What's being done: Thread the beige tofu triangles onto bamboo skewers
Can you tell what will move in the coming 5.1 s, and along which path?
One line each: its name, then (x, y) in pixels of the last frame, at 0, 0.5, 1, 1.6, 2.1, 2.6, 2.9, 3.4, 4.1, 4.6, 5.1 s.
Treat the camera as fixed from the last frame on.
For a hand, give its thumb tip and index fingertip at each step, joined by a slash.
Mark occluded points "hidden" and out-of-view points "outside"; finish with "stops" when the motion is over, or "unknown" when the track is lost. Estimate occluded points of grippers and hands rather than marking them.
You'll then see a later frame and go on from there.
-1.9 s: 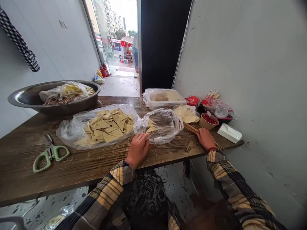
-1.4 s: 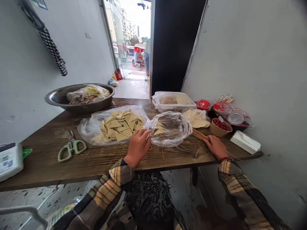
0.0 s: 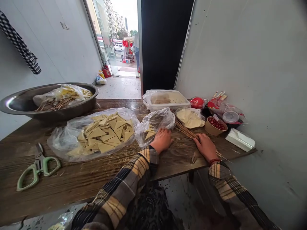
bundle of bamboo skewers: (197, 139) (197, 136) (194, 135) (195, 137) (194, 136) (194, 144) (192, 140) (186, 130) (186, 132) (188, 133) (186, 135)
left hand: (173, 140)/(170, 135) (164, 135)/(162, 130) (166, 147)/(168, 144) (161, 142)/(163, 142) (161, 142)/(164, 142) (186, 146)/(187, 141) (184, 143)/(182, 143) (179, 137)/(178, 138) (182, 139)/(179, 139) (183, 139)/(180, 140) (184, 140)/(180, 140)
right hand: (194, 138)/(195, 137) (196, 136)/(193, 134) (193, 134)/(191, 133) (187, 132)/(187, 130) (186, 139)/(188, 129) (188, 144)/(186, 143) (188, 144)/(188, 138) (200, 140)/(198, 138) (204, 125)/(203, 126) (223, 139)/(221, 139) (195, 153)/(194, 145)

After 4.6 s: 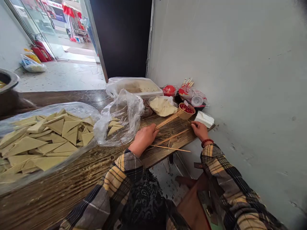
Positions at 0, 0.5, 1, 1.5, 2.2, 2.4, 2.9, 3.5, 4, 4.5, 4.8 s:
bundle of bamboo skewers: (162, 124) (161, 126) (165, 132) (161, 135) (163, 148) (165, 159) (197, 132) (172, 118) (168, 130) (166, 132) (165, 134)
left hand: (158, 130)/(155, 132) (159, 131)/(155, 132) (158, 137)/(156, 137) (156, 137)/(156, 135) (141, 111)/(141, 114) (129, 109)/(130, 113) (114, 115)/(118, 119) (116, 118)/(120, 124) (119, 119)/(122, 124) (129, 132)/(130, 137) (96, 139)/(101, 142)
right hand: (193, 123)/(191, 123) (171, 141)/(169, 133) (171, 137)/(170, 137) (161, 138)/(158, 131) (164, 160)/(164, 144) (168, 157)/(167, 150) (184, 135)/(182, 137) (167, 121)/(166, 123) (166, 132)/(166, 127) (166, 135)/(166, 135) (167, 137)/(167, 135)

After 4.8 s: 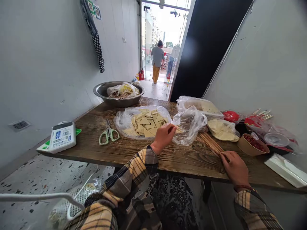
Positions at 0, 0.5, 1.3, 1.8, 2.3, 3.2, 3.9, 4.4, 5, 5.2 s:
single bamboo skewer: hidden hidden (182, 143) (191, 143) (196, 140) (228, 120) (192, 141) (185, 145) (184, 144) (183, 143)
beige tofu triangle: hidden hidden (149, 132) (172, 130) (181, 126) (177, 124) (176, 124) stops
left hand: (176, 128)/(176, 131) (144, 129)/(145, 128) (149, 132)/(147, 132) (176, 133)/(174, 129) (184, 128)/(182, 128) (180, 126)/(181, 125) (178, 124)/(176, 123) (176, 123)/(176, 122) (175, 123)/(176, 119) (174, 122)/(175, 120)
right hand: (221, 156)/(219, 154) (221, 149)/(219, 147) (185, 148)/(181, 148) (193, 145)/(190, 146) (200, 139)/(198, 141) (222, 130)/(218, 127) (193, 148)/(187, 148) (188, 154)/(184, 148) stops

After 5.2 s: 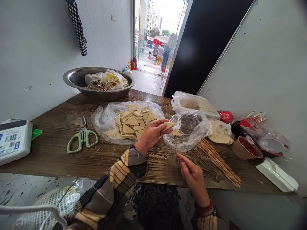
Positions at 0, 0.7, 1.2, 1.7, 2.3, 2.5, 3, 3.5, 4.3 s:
beige tofu triangle: (169, 126) (168, 127) (168, 128) (168, 128) (170, 129) (170, 130) (172, 131) (174, 133) (176, 134)
left hand: (168, 125)/(169, 122) (168, 125)/(169, 123) (169, 126)/(169, 124) (170, 126)/(170, 124) (171, 127)/(172, 126) (171, 127)/(173, 126) (173, 129)/(175, 128) (175, 131)/(177, 130) (177, 133)/(179, 134)

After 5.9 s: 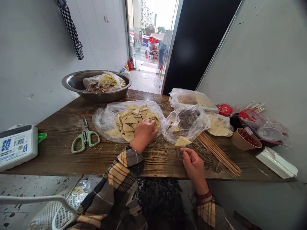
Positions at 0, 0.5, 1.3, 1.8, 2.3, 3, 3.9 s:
single bamboo skewer: hidden (183, 148) (177, 151) stops
beige tofu triangle: hidden (182, 142) (176, 146) stops
beige tofu triangle: hidden (156, 123) (159, 120) (161, 125) (163, 125) (165, 126) (170, 130)
left hand: (155, 131)/(154, 127) (157, 125)/(156, 126) (161, 122)/(158, 118) (161, 123)/(161, 122) (161, 124)/(162, 123) (165, 125)/(165, 124) (170, 130)/(171, 132)

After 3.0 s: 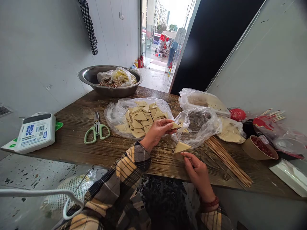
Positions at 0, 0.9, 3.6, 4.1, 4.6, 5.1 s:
beige tofu triangle: (175, 126) (180, 130) (184, 139) (178, 140) stops
left hand: (176, 124)/(175, 123) (180, 130)/(181, 133) (170, 119)/(168, 117) (171, 120)/(170, 121) (172, 121)/(171, 123) (172, 122)/(172, 123)

